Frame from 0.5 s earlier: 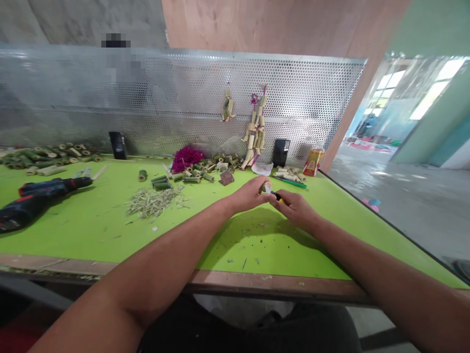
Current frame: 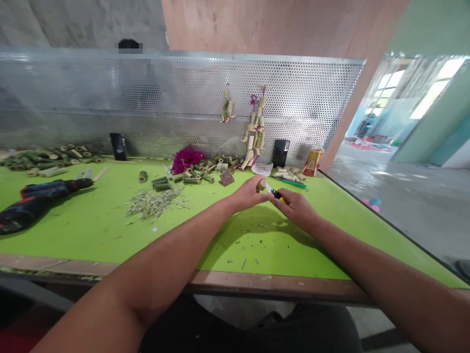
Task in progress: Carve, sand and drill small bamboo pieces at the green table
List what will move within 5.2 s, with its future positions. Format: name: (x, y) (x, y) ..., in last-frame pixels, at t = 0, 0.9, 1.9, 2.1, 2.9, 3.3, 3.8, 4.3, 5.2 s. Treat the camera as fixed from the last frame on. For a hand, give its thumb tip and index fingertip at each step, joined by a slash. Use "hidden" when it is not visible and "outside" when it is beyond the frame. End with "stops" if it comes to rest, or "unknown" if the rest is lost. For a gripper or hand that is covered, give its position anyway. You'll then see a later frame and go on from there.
yellow and black utility knife: (280, 197) (290, 190) (283, 195) (280, 198) (280, 200) (281, 199) (282, 197) (280, 201) (283, 196)
left hand: (274, 194)/(266, 188) (267, 184)/(268, 174) (273, 193)/(270, 190) (269, 191)/(270, 186) (277, 195)/(269, 187) (278, 194)/(268, 187) (279, 190)/(267, 188) (277, 196)/(266, 192) (273, 192)/(262, 190)
right hand: (271, 198)/(278, 203) (280, 190)/(283, 193) (272, 196)/(281, 201) (270, 200)/(276, 203) (269, 200)/(277, 205) (269, 199)/(280, 205) (270, 196)/(282, 203) (269, 201)/(279, 207) (273, 195)/(283, 201)

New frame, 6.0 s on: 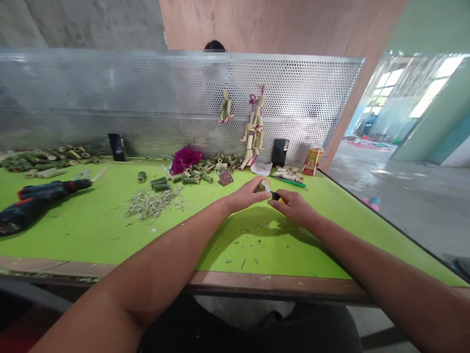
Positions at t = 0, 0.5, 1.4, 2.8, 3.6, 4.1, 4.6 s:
short bamboo piece: (261, 185) (261, 187) (262, 188) (262, 187) (262, 191) (248, 183) (248, 186)
yellow and black utility knife: (280, 199) (279, 201) (280, 198) (280, 199) (290, 199) (287, 210) (287, 210)
green utility knife: (292, 182) (292, 182) (292, 182) (292, 182) (292, 182) (292, 182) (278, 179)
left hand: (271, 196)/(270, 188) (274, 198)/(264, 190) (276, 195)/(261, 195) (275, 195)/(263, 193) (274, 197)/(268, 196) (256, 185)/(250, 186) (257, 189)/(251, 190)
right hand: (269, 200)/(277, 205) (267, 202)/(277, 208) (268, 197)/(279, 204) (269, 199)/(279, 205) (279, 193)/(275, 191) (283, 186)/(281, 191) (288, 183)/(290, 182)

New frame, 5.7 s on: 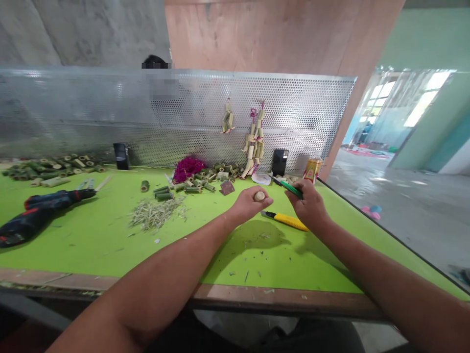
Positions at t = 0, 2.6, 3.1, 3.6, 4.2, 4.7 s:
short bamboo piece: (259, 196) (269, 227) (268, 225) (268, 223) (249, 190) (264, 197)
yellow and black utility knife: (289, 221) (289, 221) (289, 221) (289, 221) (288, 195) (286, 199)
green utility knife: (291, 188) hidden (268, 70) (268, 70) hidden hidden
left hand: (272, 200)/(265, 201) (274, 235)/(266, 232) (272, 234)/(268, 230) (272, 232)/(269, 227) (256, 198)/(254, 190) (268, 203)/(273, 192)

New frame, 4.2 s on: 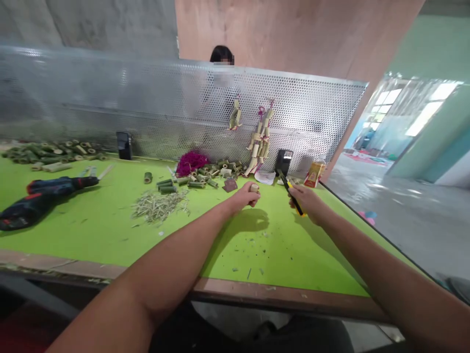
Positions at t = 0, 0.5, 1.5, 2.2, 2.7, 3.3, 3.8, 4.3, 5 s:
short bamboo piece: (254, 189) (269, 196) (275, 204) (266, 194) (265, 189) (265, 189) (261, 187) (264, 186) (263, 193)
yellow and black utility knife: (293, 196) (291, 200) (289, 201) (281, 202) (281, 202) (282, 201) (289, 198) (285, 201) (281, 206)
left hand: (260, 197)/(259, 189) (272, 203)/(277, 192) (273, 208)/(283, 199) (270, 195)/(272, 192) (267, 194)/(271, 188) (275, 196)/(272, 189) (270, 191)/(266, 187) (270, 191)/(271, 186) (277, 204)/(266, 194)
right hand: (287, 190)/(288, 198) (279, 203)/(280, 201) (280, 208)/(282, 211) (274, 204)/(275, 202) (274, 204)/(278, 204) (275, 204)/(278, 204) (280, 199)/(283, 197) (278, 202)/(277, 199) (273, 207)/(272, 205)

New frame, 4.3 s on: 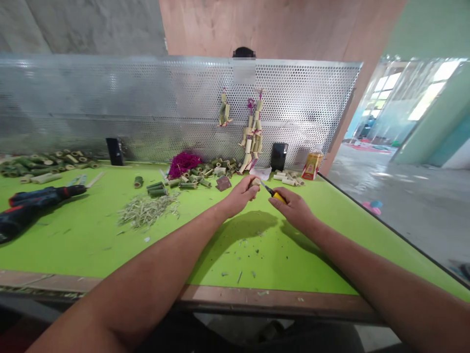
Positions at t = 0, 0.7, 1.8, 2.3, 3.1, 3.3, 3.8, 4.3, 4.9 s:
short bamboo piece: (255, 182) (253, 189) (254, 193) (252, 193) (258, 188) stops
left hand: (260, 187)/(262, 181) (269, 200)/(257, 190) (269, 199)/(256, 196) (268, 202)/(255, 193) (269, 197)/(265, 189) (270, 200)/(261, 192) (270, 201)/(258, 195) (268, 202)/(257, 196) (268, 203)/(260, 192)
right hand: (270, 198)/(270, 195) (265, 204)/(266, 201) (266, 205)/(266, 200) (266, 205)/(268, 200) (267, 202)/(271, 201) (266, 203)/(270, 204) (266, 206)/(270, 204) (265, 205)/(269, 204) (268, 200)/(270, 200)

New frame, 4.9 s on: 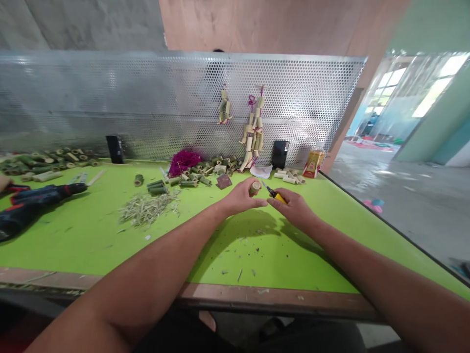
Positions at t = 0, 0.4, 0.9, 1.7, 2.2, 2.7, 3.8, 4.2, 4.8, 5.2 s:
short bamboo piece: (255, 187) (256, 190) (263, 187) (263, 194) (259, 187) (260, 188) (261, 188) (261, 188) (262, 189) (258, 189)
left hand: (269, 202)/(260, 190) (258, 182)/(262, 185) (262, 189)/(260, 187) (271, 195)/(266, 195) (261, 196)/(265, 186) (272, 197)/(266, 190) (276, 198)/(263, 192) (276, 197)/(263, 192) (276, 198)/(263, 194) (271, 191)/(259, 193)
right hand: (269, 199)/(271, 199) (277, 192)/(277, 192) (272, 195)/(273, 193) (272, 191)/(276, 195) (266, 200)/(269, 204) (263, 202)/(268, 207) (267, 202)/(272, 205) (267, 201)/(274, 204) (268, 202)/(276, 205) (271, 196)/(278, 201)

